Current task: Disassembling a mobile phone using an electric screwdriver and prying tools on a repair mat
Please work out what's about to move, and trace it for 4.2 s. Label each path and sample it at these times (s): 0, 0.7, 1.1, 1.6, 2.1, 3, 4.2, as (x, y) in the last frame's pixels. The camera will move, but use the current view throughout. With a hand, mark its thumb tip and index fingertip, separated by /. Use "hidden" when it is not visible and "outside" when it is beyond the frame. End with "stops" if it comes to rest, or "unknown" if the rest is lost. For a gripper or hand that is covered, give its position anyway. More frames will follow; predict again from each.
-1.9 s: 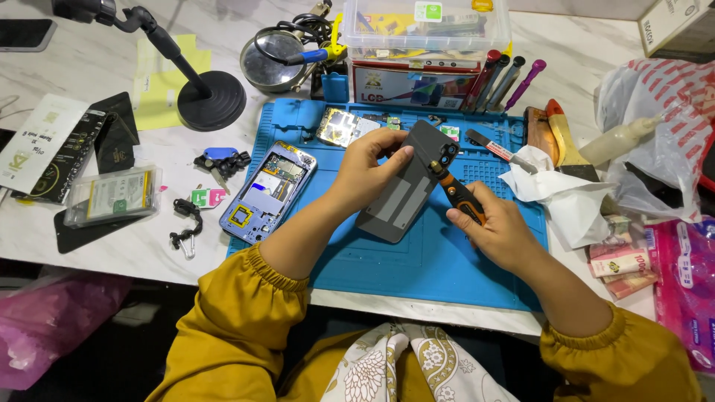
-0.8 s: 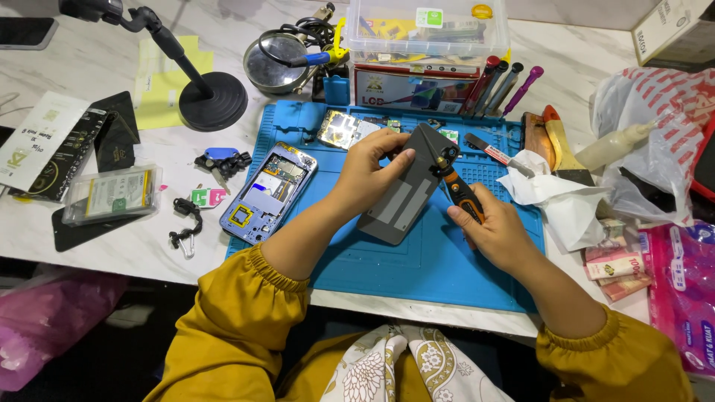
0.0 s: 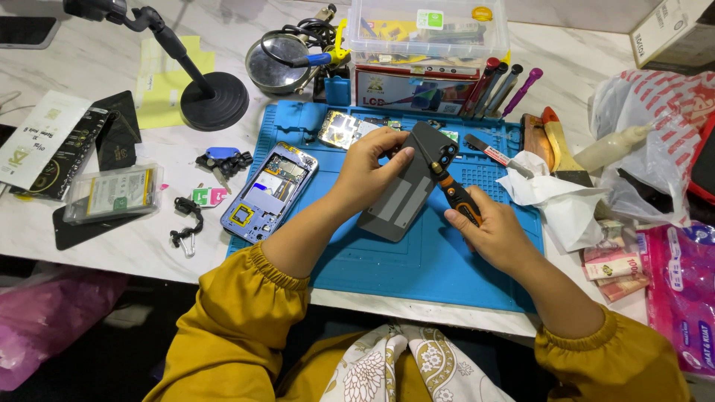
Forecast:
gray phone back cover: (409, 182) (408, 182) (408, 183) (406, 178) (416, 222) (421, 217) (445, 197)
black and orange electric screwdriver: (457, 197) (456, 195) (456, 198) (490, 183) (513, 194) (551, 173) (532, 178)
left hand: (410, 148)/(416, 138) (410, 150)/(415, 140) (411, 150)/(416, 139) (403, 142)/(410, 134) (432, 189)/(437, 187) (432, 184)/(438, 182) (448, 204)/(455, 185)
right hand: (449, 210)/(456, 218) (450, 211)/(457, 218) (447, 213)/(456, 219) (473, 194)/(478, 201) (467, 200)/(499, 190) (504, 175)/(534, 164) (486, 185)/(511, 175)

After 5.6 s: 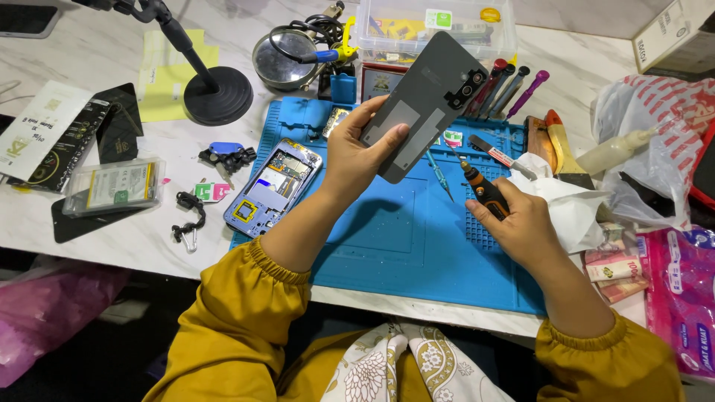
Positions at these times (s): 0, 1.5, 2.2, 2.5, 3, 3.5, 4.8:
black and orange electric screwdriver: (485, 192) (473, 198) (472, 200) (473, 200) (470, 207) (464, 211) (490, 187)
right hand: (471, 202)/(487, 206) (463, 212)/(480, 212) (462, 216)/(477, 215) (463, 214)/(479, 213) (458, 220)/(473, 218) (457, 226)/(470, 222) (476, 198)/(495, 207)

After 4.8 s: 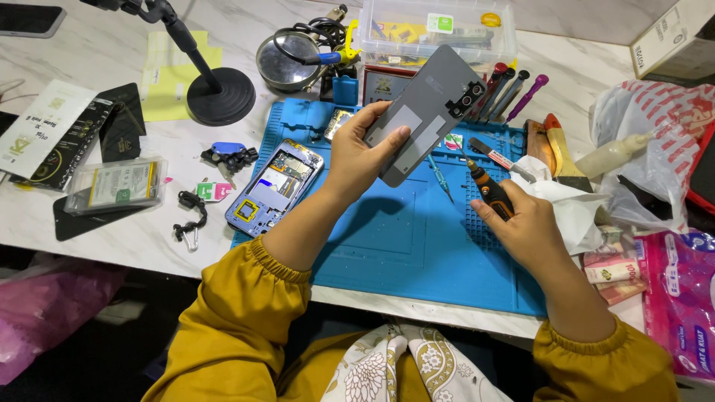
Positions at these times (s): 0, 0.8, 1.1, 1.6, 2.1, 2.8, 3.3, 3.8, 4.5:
gray phone back cover: (423, 115) (424, 115) (422, 114) (424, 115) (423, 116) (422, 115) (421, 114) (421, 114) (412, 104)
black and orange electric screwdriver: (489, 190) (480, 200) (483, 197) (480, 199) (480, 199) (477, 202) (478, 201) (480, 202) (459, 226)
left hand: (411, 131)/(400, 105) (410, 130)/(398, 104) (411, 130)/(398, 105) (411, 130)/(399, 105) (412, 131)/(399, 105) (410, 130)/(398, 106) (409, 130)/(397, 105) (404, 129)/(398, 110) (380, 125)/(384, 111)
right hand: (476, 201)/(494, 210) (468, 214)/(485, 216) (472, 210)/(490, 216) (469, 211)/(487, 216) (469, 212)/(486, 215) (466, 216)/(482, 217) (467, 214)/(484, 218) (469, 218)/(492, 219) (451, 244)/(469, 237)

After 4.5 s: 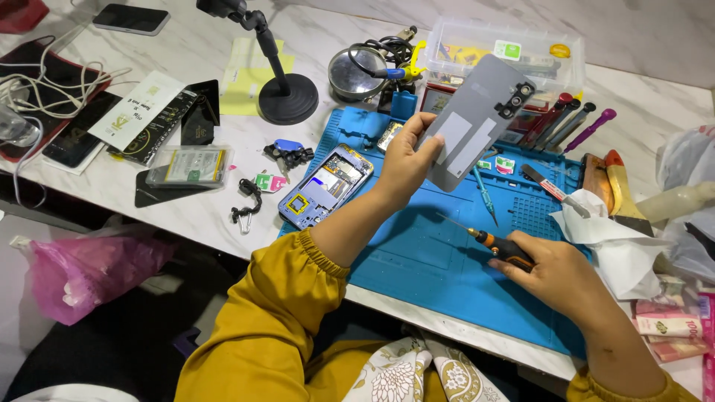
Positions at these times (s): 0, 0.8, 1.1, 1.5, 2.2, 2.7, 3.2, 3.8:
gray phone back cover: (473, 123) (463, 110) (463, 111) (461, 109) (464, 110) (465, 114) (467, 117) (471, 121)
black and orange electric screwdriver: (504, 249) (525, 226) (530, 223) (530, 223) (524, 226) (522, 225) (518, 229) (515, 230)
left hand: (439, 139)/(444, 126) (450, 141)/(444, 135) (449, 141)/(443, 135) (449, 140)/(442, 132) (450, 140)/(444, 132) (452, 145)/(446, 137) (455, 147)/(449, 139) (456, 150)/(453, 140)
right hand: (493, 266)/(513, 262) (510, 238)/(540, 248) (515, 235)/(542, 245) (515, 233)/(543, 247) (510, 238)/(537, 247) (507, 238)/(531, 247) (504, 241)/(524, 248) (501, 243)/(520, 249)

